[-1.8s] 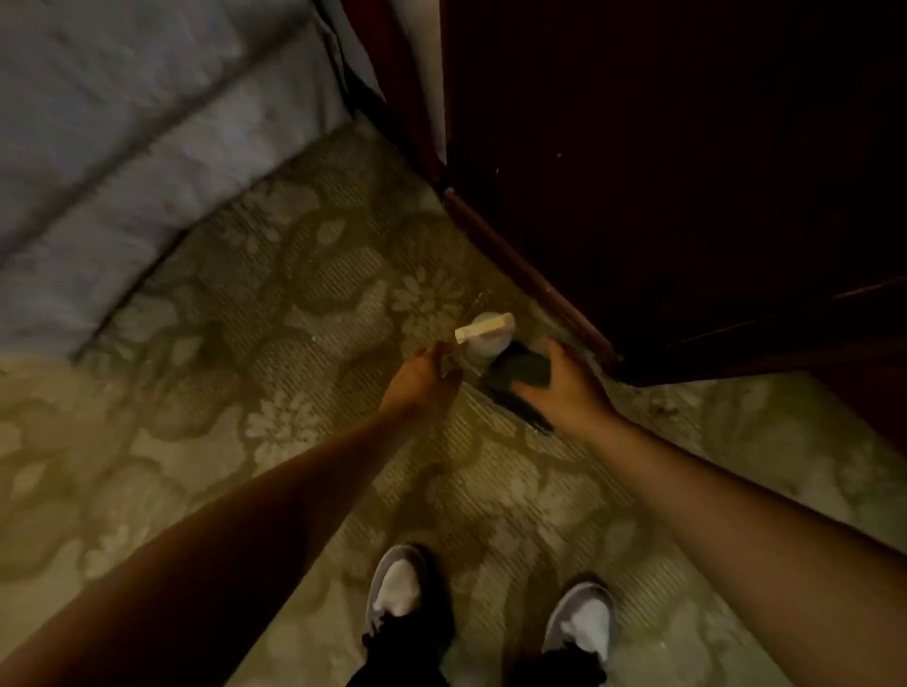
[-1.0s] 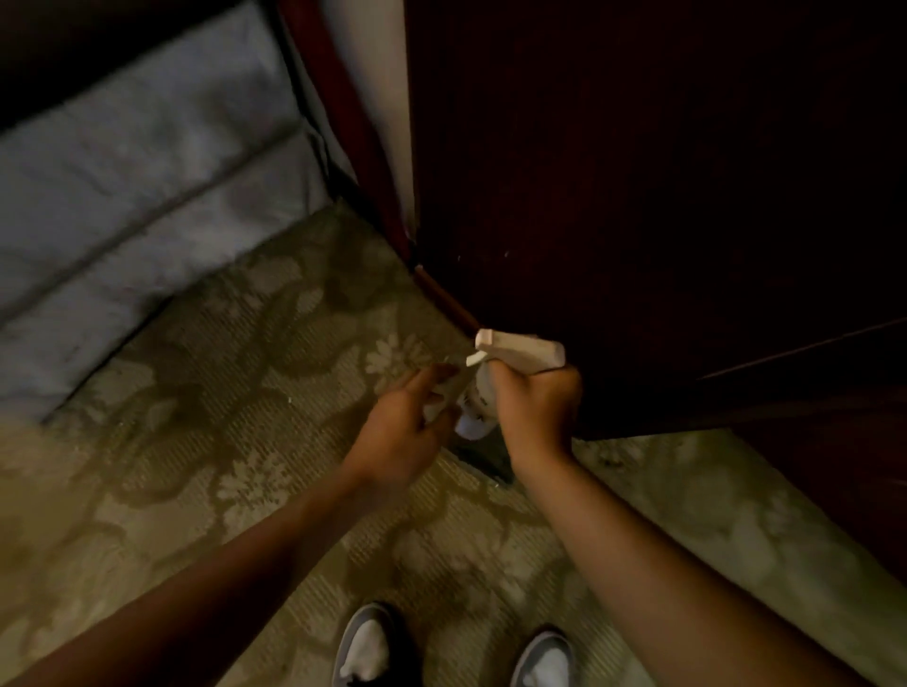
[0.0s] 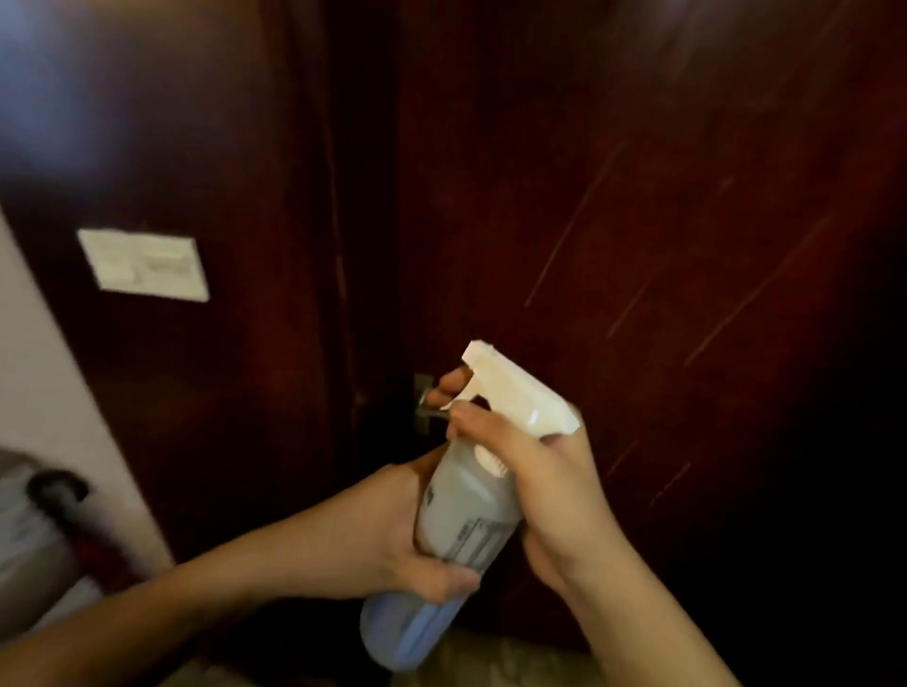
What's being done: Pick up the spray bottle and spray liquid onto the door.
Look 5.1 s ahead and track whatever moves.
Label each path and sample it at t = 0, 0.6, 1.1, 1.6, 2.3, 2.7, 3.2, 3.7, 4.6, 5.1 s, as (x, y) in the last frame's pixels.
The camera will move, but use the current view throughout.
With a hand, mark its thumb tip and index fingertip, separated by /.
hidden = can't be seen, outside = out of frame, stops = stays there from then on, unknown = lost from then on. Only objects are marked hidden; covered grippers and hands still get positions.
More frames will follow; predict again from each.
translucent spray bottle with white trigger: (461, 517) (767, 107) (568, 90) (589, 23) (729, 25) (817, 57) (901, 97) (797, 184) (715, 291) (777, 344)
left hand: (471, 561)/(500, 459) (777, 173)/(759, 91) (598, 113)/(594, 61) (509, 17)/outside (597, 35)/outside (659, 53)/outside (695, 88)/outside (614, 159)/(620, 58) (593, 256)/(616, 182) (629, 277)/(670, 204)
right hand: (446, 411)/(444, 387) outside outside outside outside outside outside (772, 102)/(767, 118) (699, 226)/(697, 239) (755, 275)/(773, 284)

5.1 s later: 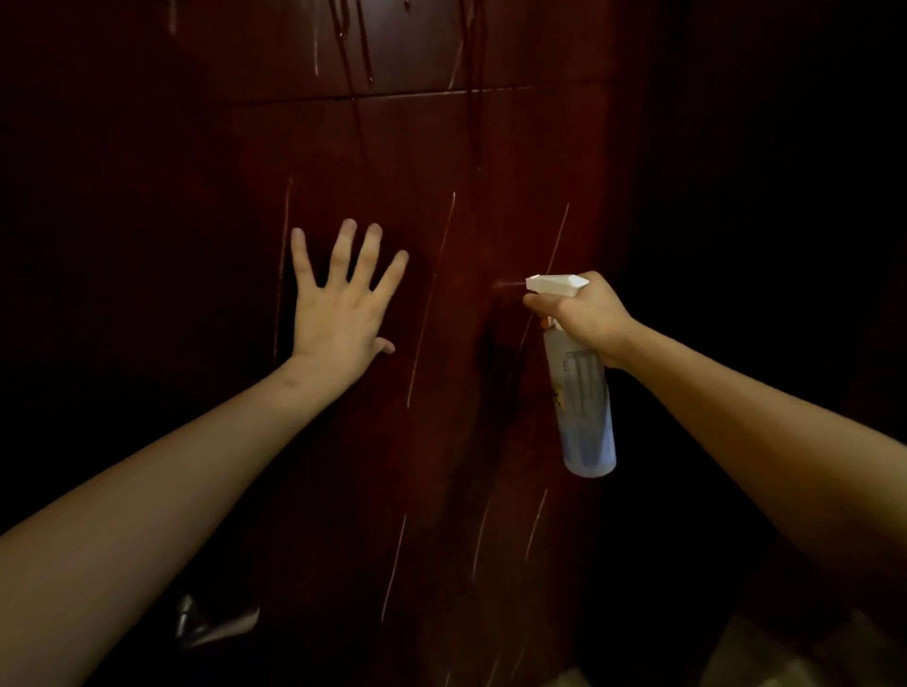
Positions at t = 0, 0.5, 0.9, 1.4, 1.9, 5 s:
translucent spray bottle with white trigger: (577, 378) (514, 446) (442, 565) (516, 569) (601, 567) outside
left hand: (391, 346)/(396, 242) (323, 431)/(321, 342) (280, 500)/(270, 401) (364, 521)/(364, 441) (450, 520)/(462, 450) (454, 652)/(392, 635)
right hand: (524, 299)/(544, 298) (446, 384)/(464, 371) (374, 509)/(383, 502) (469, 506)/(480, 485) (545, 512)/(554, 513) (577, 642)/(583, 644)

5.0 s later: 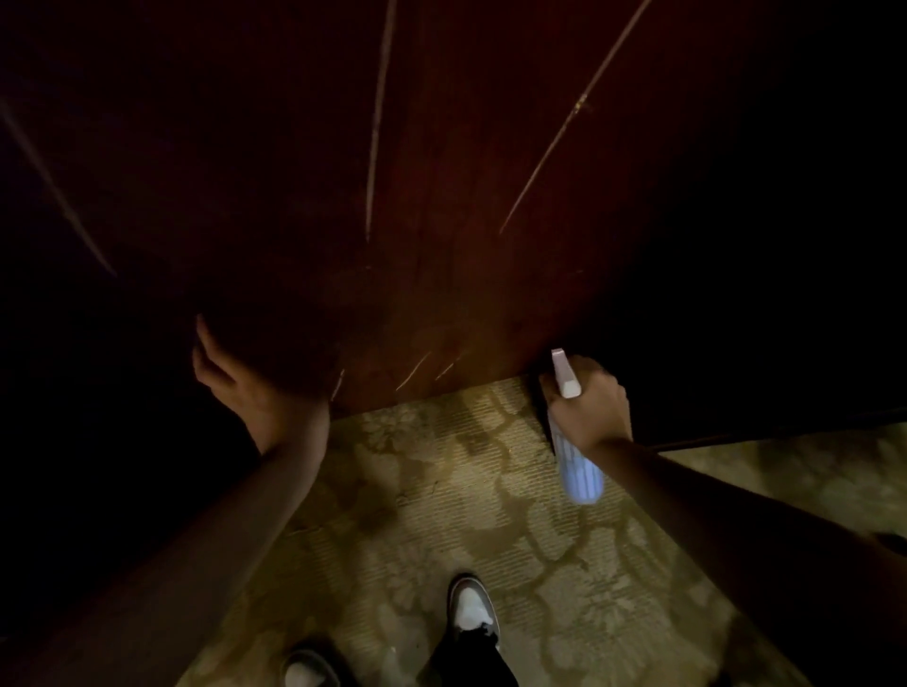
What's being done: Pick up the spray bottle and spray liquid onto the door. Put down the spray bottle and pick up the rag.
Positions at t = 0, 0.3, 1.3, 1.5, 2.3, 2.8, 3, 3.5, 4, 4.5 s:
translucent spray bottle with white trigger: (572, 442) (327, 480) hidden hidden hidden hidden hidden outside outside outside
left hand: (330, 355)/(186, 309) (83, 335)/outside unknown
right hand: (549, 377)/(556, 382) (359, 410)/(372, 379) unknown

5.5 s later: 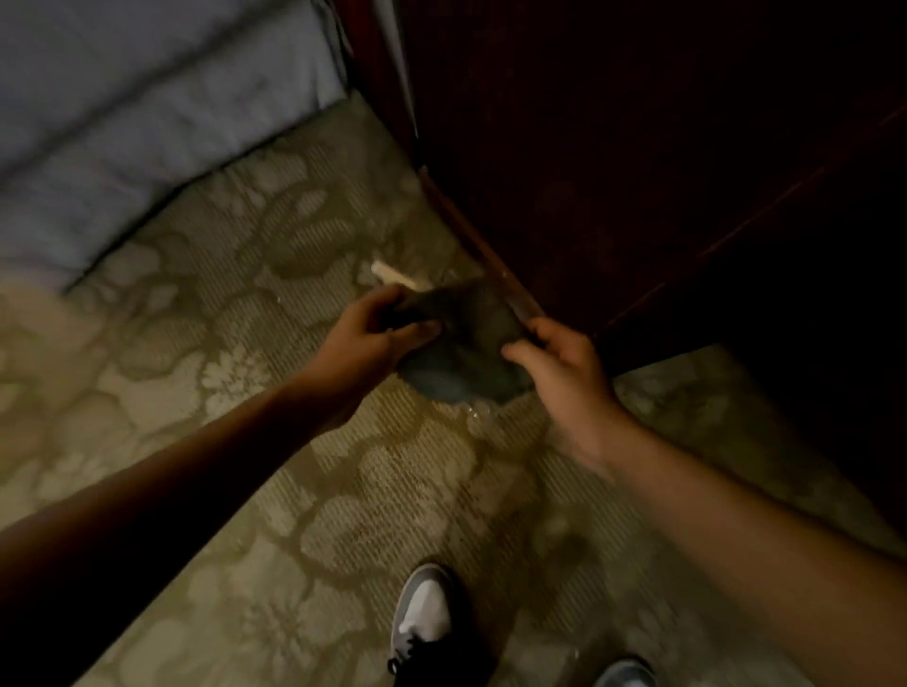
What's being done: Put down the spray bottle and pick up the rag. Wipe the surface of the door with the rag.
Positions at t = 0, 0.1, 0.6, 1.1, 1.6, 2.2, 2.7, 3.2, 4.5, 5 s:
dark gray-green rag: (461, 344) (468, 325) hidden hidden hidden hidden hidden hidden hidden hidden
left hand: (430, 328)/(435, 316) (426, 273)/(425, 267) unknown
right hand: (503, 344)/(496, 351) (538, 317)/(526, 318) unknown

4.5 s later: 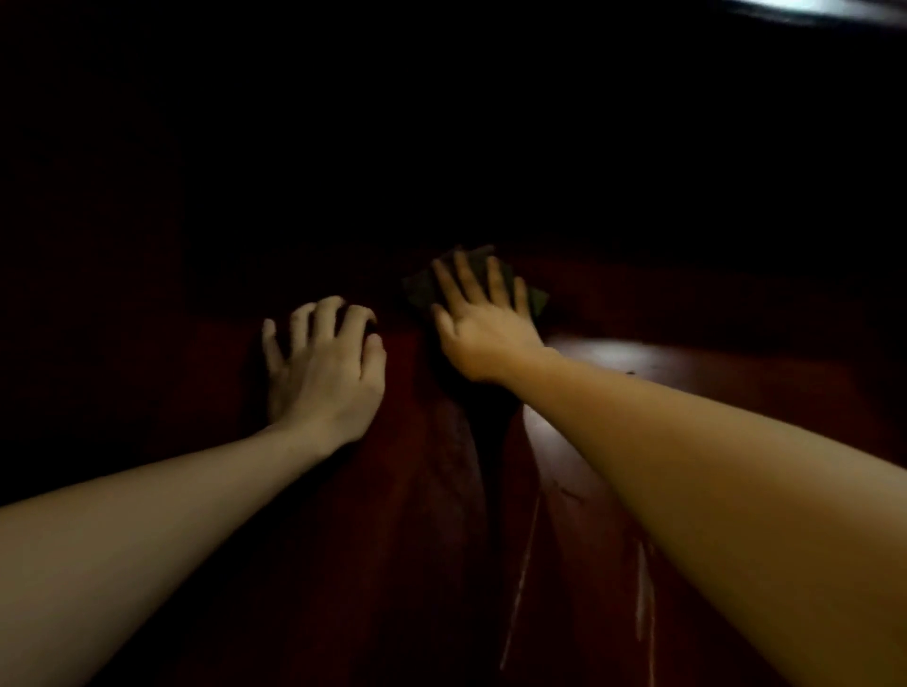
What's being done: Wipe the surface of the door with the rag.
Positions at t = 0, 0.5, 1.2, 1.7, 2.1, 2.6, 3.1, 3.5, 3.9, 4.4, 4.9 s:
dark gray-green rag: (476, 295) (794, 328) (623, 337) (900, 395) (666, 382) (467, 395) (437, 429) (386, 494) (541, 512) (719, 543) (632, 615)
left hand: (371, 336)/(367, 319) (582, 305)/(555, 277) (571, 281)/(546, 274) (587, 303)/(552, 296) (439, 342)/(437, 328) (296, 370)/(313, 360) (225, 327)/(263, 333) (259, 375)/(277, 369) (314, 403)/(314, 386) (495, 491)/(466, 440) (533, 438)/(498, 424)
right hand: (435, 304)/(441, 259) (748, 322)/(756, 287) (587, 358)/(576, 308) (864, 391)/(873, 359) (619, 382)/(636, 335) (425, 426)/(429, 361) (382, 458)/(404, 388) (339, 553)/(347, 466) (484, 526)/(511, 453) (676, 578)/(671, 499) outside/(576, 598)

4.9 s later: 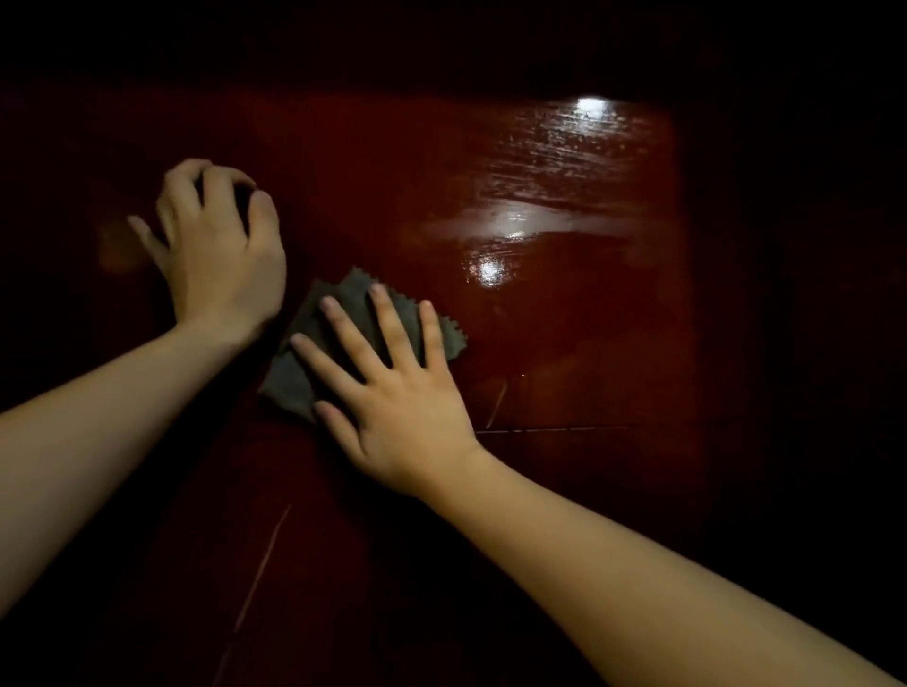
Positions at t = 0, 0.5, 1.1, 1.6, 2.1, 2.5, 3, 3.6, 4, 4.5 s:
dark gray-green rag: (360, 351) (692, 216) (738, 300) (538, 372) (713, 374) (340, 380) (466, 314) (358, 265) (279, 233) (463, 188)
left hand: (257, 198)/(247, 190) (433, 241)/(422, 194) (494, 259)/(477, 216) (477, 251)/(475, 219) (371, 311)/(374, 261) (227, 322)/(242, 275) (59, 367)/(69, 302) (24, 364)/(62, 312) (30, 368)/(67, 316) (24, 368)/(62, 320)
right hand: (324, 408)/(308, 339) (650, 218)/(689, 175) (699, 323)/(722, 270) (494, 416)/(504, 346) (668, 390)/(705, 340) (286, 434)/(299, 354) (418, 330)/(456, 273) (313, 301)/(337, 235) (239, 278)/(255, 209) (416, 189)/(455, 141)

